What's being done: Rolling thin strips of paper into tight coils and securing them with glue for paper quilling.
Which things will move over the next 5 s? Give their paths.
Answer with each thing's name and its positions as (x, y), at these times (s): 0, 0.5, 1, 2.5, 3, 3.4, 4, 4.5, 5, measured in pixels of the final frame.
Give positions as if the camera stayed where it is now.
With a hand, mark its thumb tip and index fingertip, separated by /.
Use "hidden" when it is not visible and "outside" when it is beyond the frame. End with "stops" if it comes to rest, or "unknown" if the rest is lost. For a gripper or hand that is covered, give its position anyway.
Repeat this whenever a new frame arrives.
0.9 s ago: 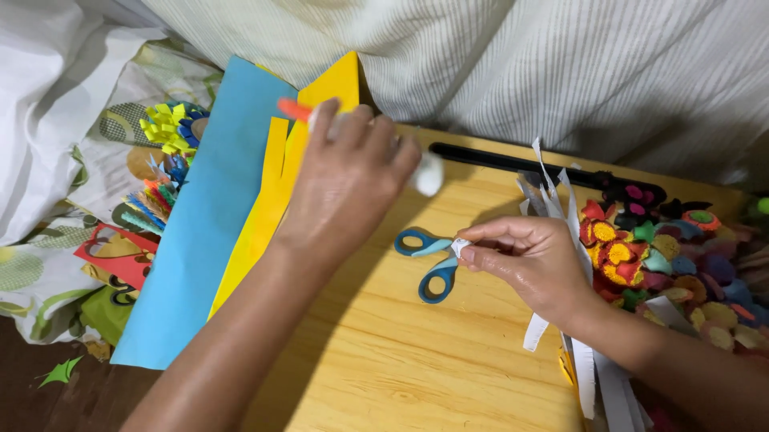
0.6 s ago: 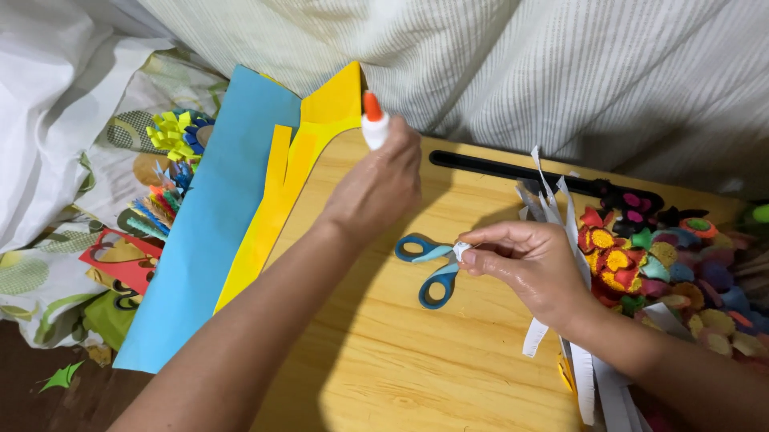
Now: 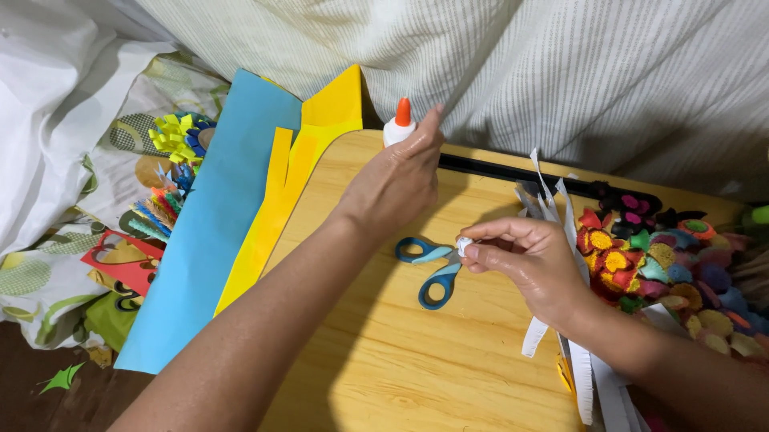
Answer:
small white fringed paper coil: (464, 246) (464, 241) (462, 255) (459, 260) (455, 261) (458, 269) (456, 251) stops
left hand: (396, 165)/(416, 154) (426, 174)/(444, 174) (455, 256)/(457, 241) (438, 241)/(440, 229) (453, 256)/(458, 236) (449, 261)/(461, 242) (458, 260)/(461, 232) (452, 251)/(455, 242) (442, 249)/(446, 245)
right hand: (467, 252)/(466, 232) (469, 247)/(466, 229) (474, 264)/(474, 240) (466, 265)/(466, 242) (468, 260)/(466, 200) (467, 262)/(466, 201) (472, 255)/(458, 217) (462, 264)/(462, 214) (469, 266)/(460, 223)

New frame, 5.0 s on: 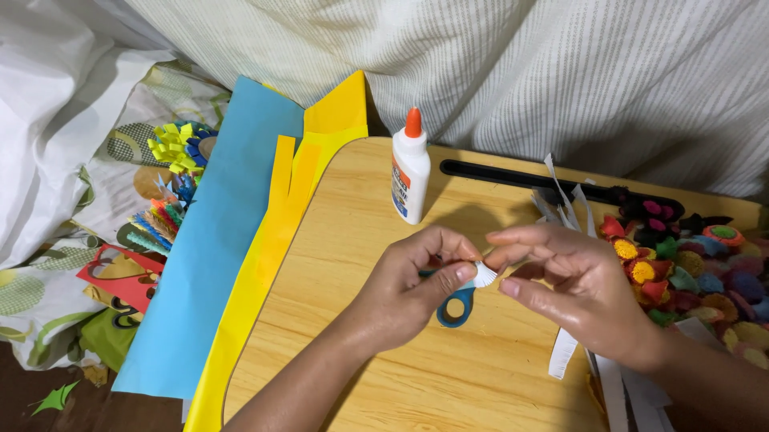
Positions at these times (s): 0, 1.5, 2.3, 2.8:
small white fringed paper coil: (483, 275) (502, 258) (498, 214) (457, 197)
left hand: (474, 269)/(477, 265) (464, 249)/(466, 265) (436, 242)/(436, 244) (431, 247)/(431, 246)
right hand: (501, 287)/(490, 240) (493, 275)/(507, 214) (494, 223)/(503, 202) (467, 208)/(454, 186)

